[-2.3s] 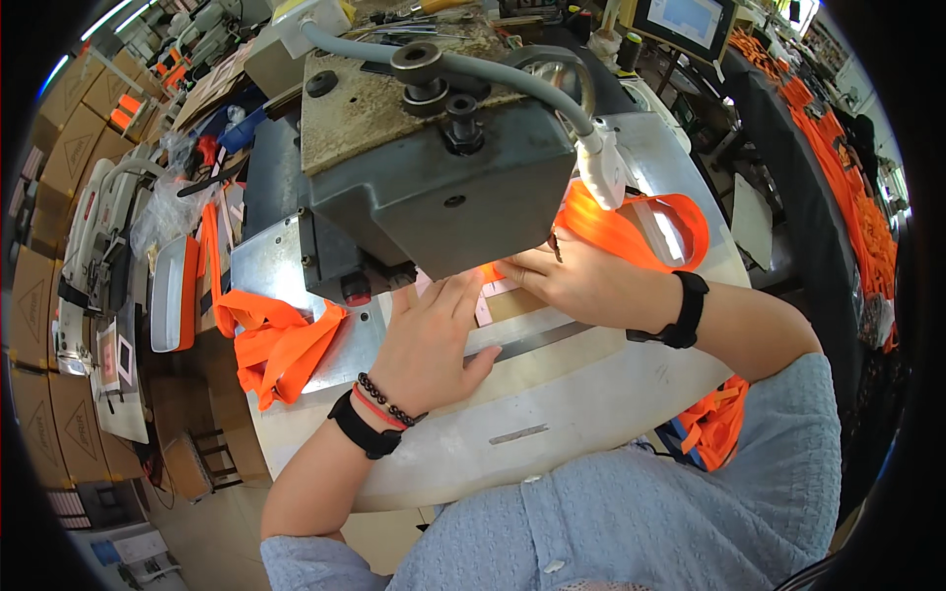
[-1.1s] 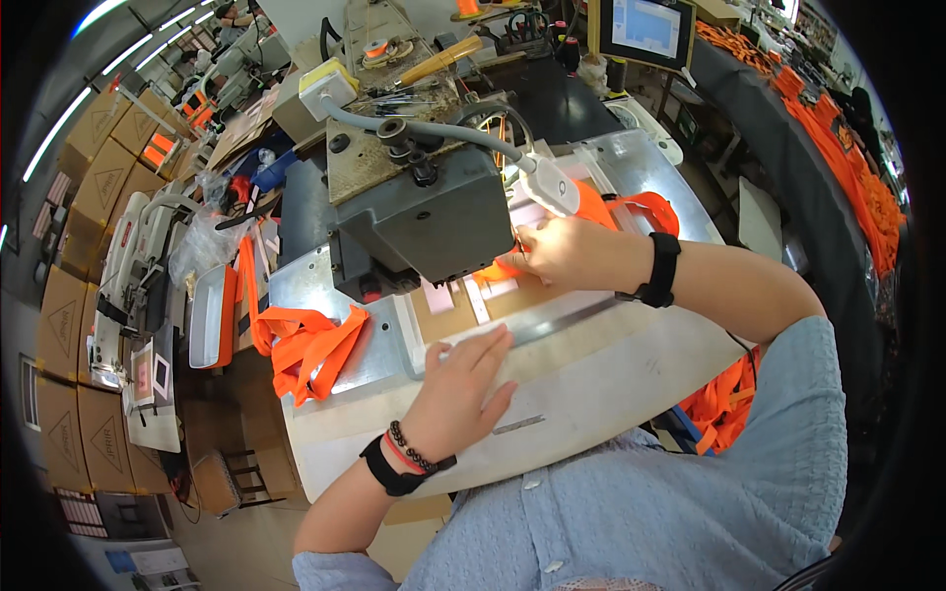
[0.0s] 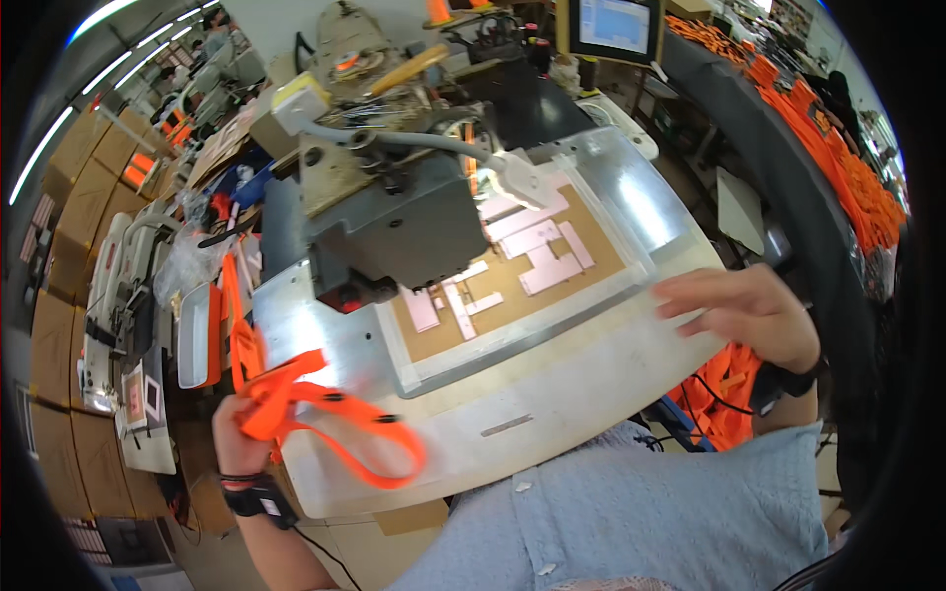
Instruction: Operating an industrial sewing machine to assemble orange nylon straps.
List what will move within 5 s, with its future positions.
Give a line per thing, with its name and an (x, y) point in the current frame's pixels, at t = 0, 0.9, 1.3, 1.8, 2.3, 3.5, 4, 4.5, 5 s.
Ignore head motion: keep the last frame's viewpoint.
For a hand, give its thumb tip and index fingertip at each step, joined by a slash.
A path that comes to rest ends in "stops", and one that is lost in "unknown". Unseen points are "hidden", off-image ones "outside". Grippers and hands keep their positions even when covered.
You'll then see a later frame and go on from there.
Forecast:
orange nylon strap: (296, 402) (254, 385) (284, 387) (275, 409) stops
orange nylon strap with black label: hidden (725, 373) (766, 346) (816, 321) (503, 448) (507, 371) (480, 409) (549, 405) (554, 401)
left hand: (241, 401)/(252, 381) (237, 377)/(220, 360) (361, 450)/(357, 428) (743, 439)/(727, 248) (366, 547)/(379, 500) (422, 411)/(434, 362) (555, 401)/(584, 358) (542, 323)/(528, 287) (491, 308)/(488, 326)
right hand: (708, 317)/(670, 303) (707, 369)/(716, 363) (789, 321)/(795, 321) (872, 357)/(845, 263) (866, 155)/(823, 218) (648, 316)/(628, 299) (586, 286)/(561, 219) (571, 343)/(505, 245) (539, 302)/(520, 289)

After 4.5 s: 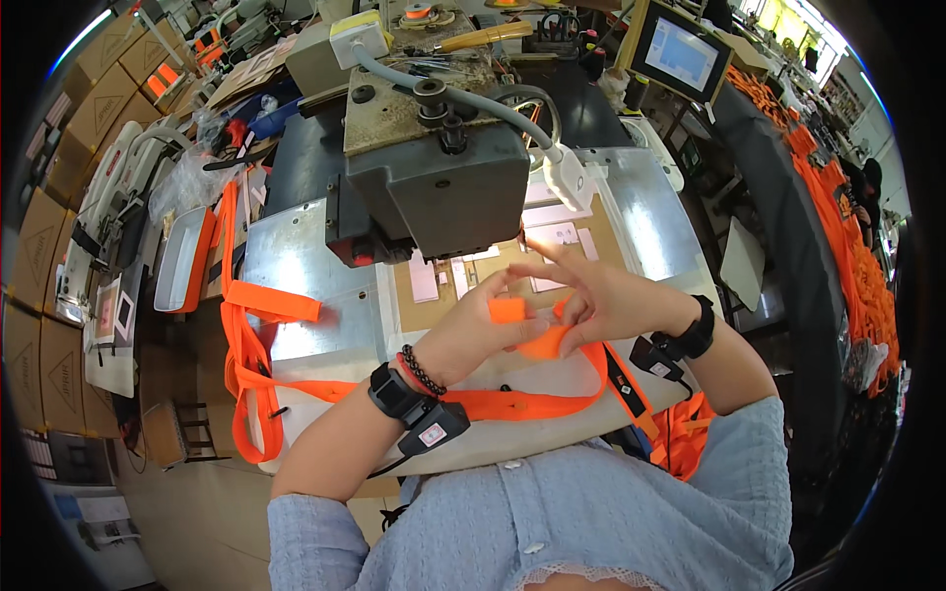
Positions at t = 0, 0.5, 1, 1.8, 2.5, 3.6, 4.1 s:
orange nylon strap with black label: (532, 403) (534, 400) (533, 391) (523, 395) (505, 396) (588, 280) (611, 249)
left hand: (543, 322)/(534, 282) (493, 294)/(485, 311) (503, 335)/(483, 292) (513, 334)/(480, 277) (464, 315)/(480, 277) (452, 314)/(477, 276) (455, 319)/(482, 277)
right hand: (567, 348)/(526, 235) (542, 299)/(525, 282) (514, 262)/(535, 262) (524, 258)/(538, 258) (542, 425)/(529, 396) (500, 402)/(482, 397) (699, 198)/(696, 203)

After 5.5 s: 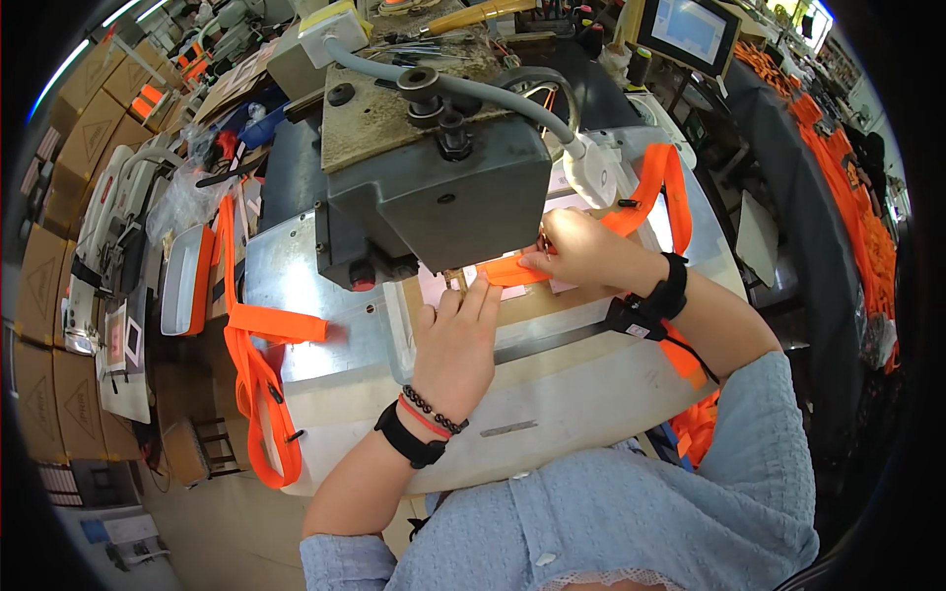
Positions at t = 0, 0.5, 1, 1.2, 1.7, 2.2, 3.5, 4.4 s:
orange nylon strap with black label: (628, 214) (638, 204) (635, 205) (635, 205) (631, 207) (626, 213) (596, 239) (600, 238)
left hand: (474, 332)/(490, 293) (472, 333)/(484, 294) (483, 347)/(491, 295) (484, 344)/(488, 290) (479, 331)/(483, 286) (452, 314)/(478, 280) (462, 328)/(481, 284) (464, 324)/(484, 283)
right hand: (526, 265)/(538, 255) (521, 265)/(536, 256) (517, 265)/(552, 252) (515, 267)/(528, 261) (515, 267)/(532, 260) (513, 263)/(535, 254) (703, 354)/(707, 338) (697, 272)/(695, 252)

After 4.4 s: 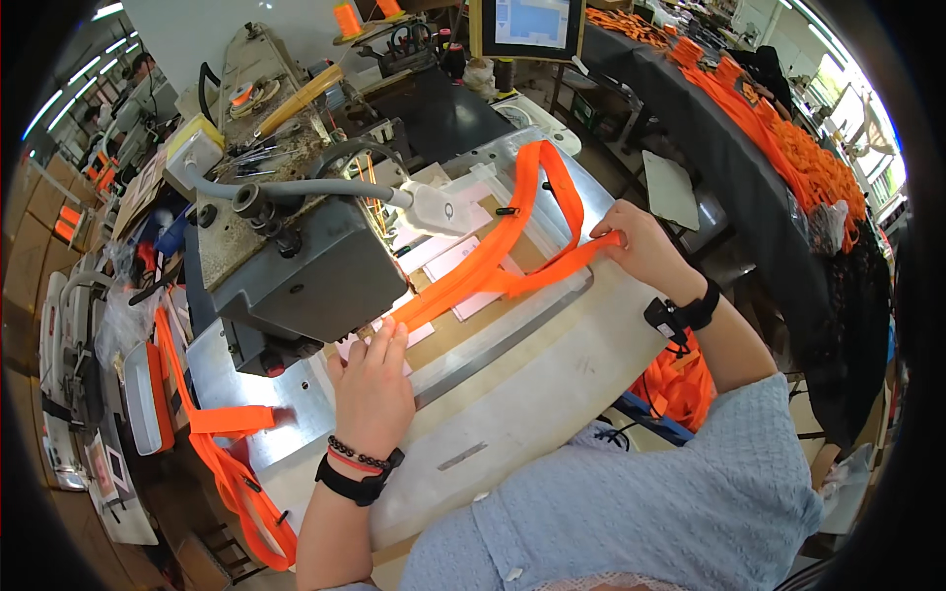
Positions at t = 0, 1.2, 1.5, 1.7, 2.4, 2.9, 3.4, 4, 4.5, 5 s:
orange nylon strap with black label: (495, 254) (496, 251) (495, 240) (494, 243) (506, 227) (510, 220) (507, 235) (512, 240) (520, 234) (519, 236)
left hand: (394, 374)/(399, 331) (406, 368)/(401, 328) (405, 369)/(402, 331) (405, 370)/(402, 332) (405, 369)/(403, 329) (410, 371)/(404, 337) (407, 381)/(407, 337) (392, 387)/(409, 338) (397, 395)/(399, 340) (374, 392)/(374, 342)
right hand: (605, 249)/(597, 231) (595, 197)/(587, 198) (578, 174)/(567, 146) (528, 214)/(517, 178) (487, 275)/(461, 250) (435, 316)/(438, 310) (419, 301)/(438, 307) (417, 314)/(431, 308) stops

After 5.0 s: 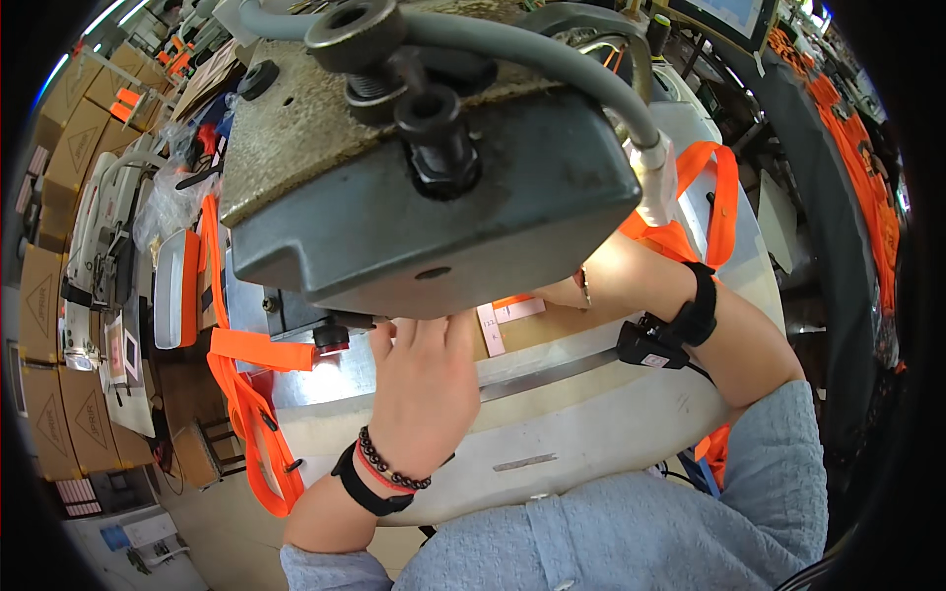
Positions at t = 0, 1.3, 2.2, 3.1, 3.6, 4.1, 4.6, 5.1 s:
orange nylon strap with black label: (668, 229) (643, 238) (659, 236) (688, 192) (692, 188) (698, 181) (697, 183) (635, 235)
left hand: (445, 359)/(464, 300) (473, 343)/(498, 293) (455, 353)/(493, 310) (468, 363)/(498, 310) (471, 365)/(498, 308) (474, 365)/(501, 309) (470, 349)/(498, 297) (473, 347)/(494, 297)
right hand: (518, 274)/(533, 269) (729, 300)/(728, 292) (516, 284)/(533, 270) (520, 275)/(524, 253) (515, 273)/(523, 250) (517, 274)/(523, 251) (516, 274)/(521, 248) (737, 292)/(745, 276)

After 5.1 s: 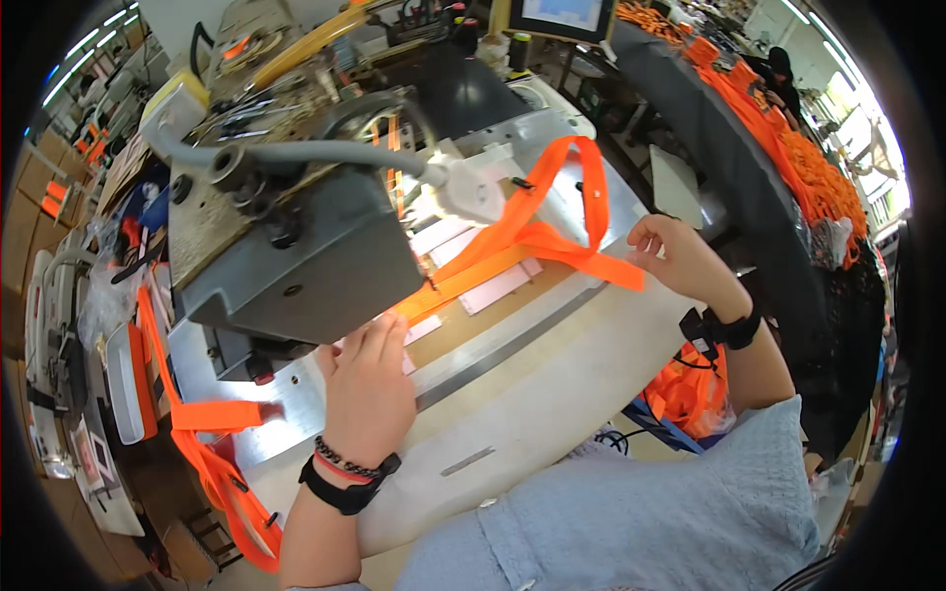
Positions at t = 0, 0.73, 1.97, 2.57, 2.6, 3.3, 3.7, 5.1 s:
orange nylon strap with black label: (510, 239) (528, 224) (482, 238) (494, 207) (494, 208) (487, 225) (502, 223) (504, 228)
left hand: (393, 372)/(399, 325) (401, 365)/(400, 323) (410, 363)/(423, 313) (409, 368)/(426, 322) (410, 368)/(426, 321) (402, 389)/(415, 328) (404, 389)/(417, 327) (396, 388)/(399, 329)
right hand: (629, 259)/(634, 243) (584, 210)/(580, 190) (453, 348)/(443, 349) (419, 297)/(441, 282) (418, 299)/(442, 282) (405, 304)/(423, 294) (411, 294)/(409, 290) (411, 308)/(423, 291)

